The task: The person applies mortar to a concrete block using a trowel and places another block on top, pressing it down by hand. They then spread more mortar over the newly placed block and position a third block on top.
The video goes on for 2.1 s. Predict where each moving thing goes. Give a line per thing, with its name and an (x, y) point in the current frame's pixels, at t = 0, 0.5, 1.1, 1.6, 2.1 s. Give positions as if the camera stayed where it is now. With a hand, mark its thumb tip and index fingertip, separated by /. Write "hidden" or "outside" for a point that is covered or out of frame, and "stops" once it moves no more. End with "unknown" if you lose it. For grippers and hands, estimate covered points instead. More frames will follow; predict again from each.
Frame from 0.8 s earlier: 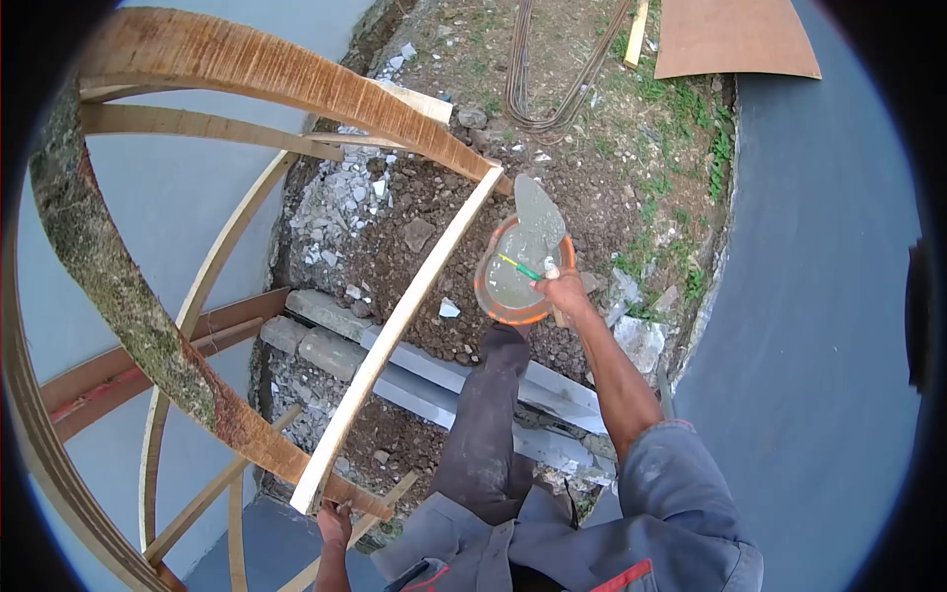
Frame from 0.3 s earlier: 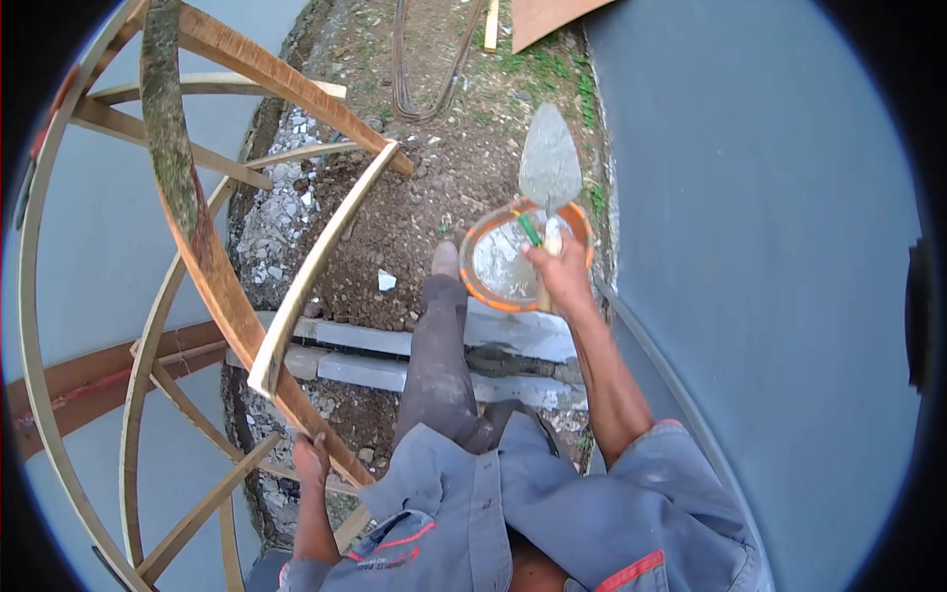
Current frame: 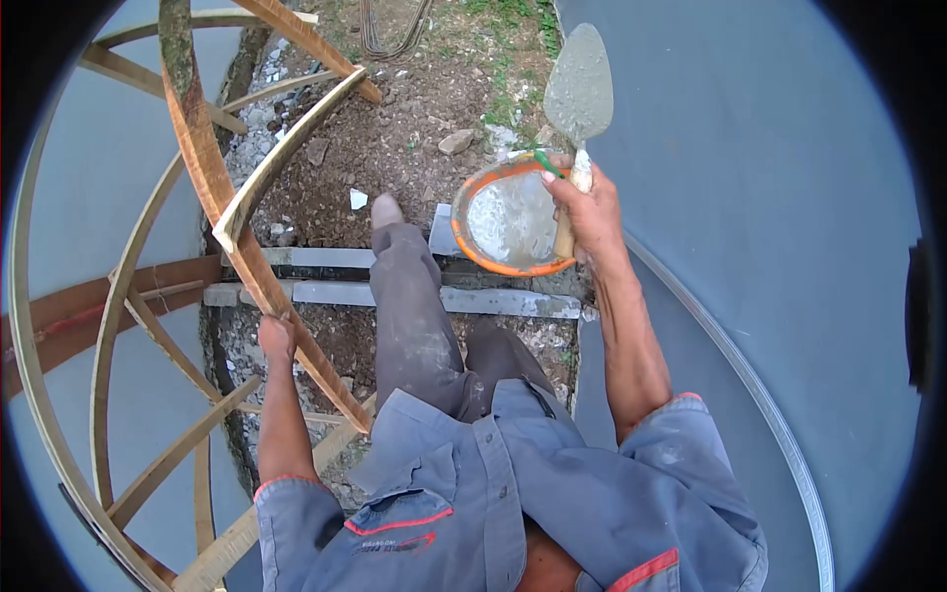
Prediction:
orange mortar bucket: (515, 218) (467, 361) (513, 408) (510, 340) (519, 330)
wooden-handled trowel: (579, 121) (525, 317) (607, 383) (533, 304) (549, 281)
left hand: (287, 313)/(276, 324) (288, 321)/(277, 326) (461, 353)/(480, 351) (471, 346)/(483, 338) (485, 341)/(500, 333)
right hand: (546, 180)/(553, 168) (502, 361)/(513, 338) (581, 454)/(587, 426) (544, 348)/(546, 336) (546, 317)/(547, 309)

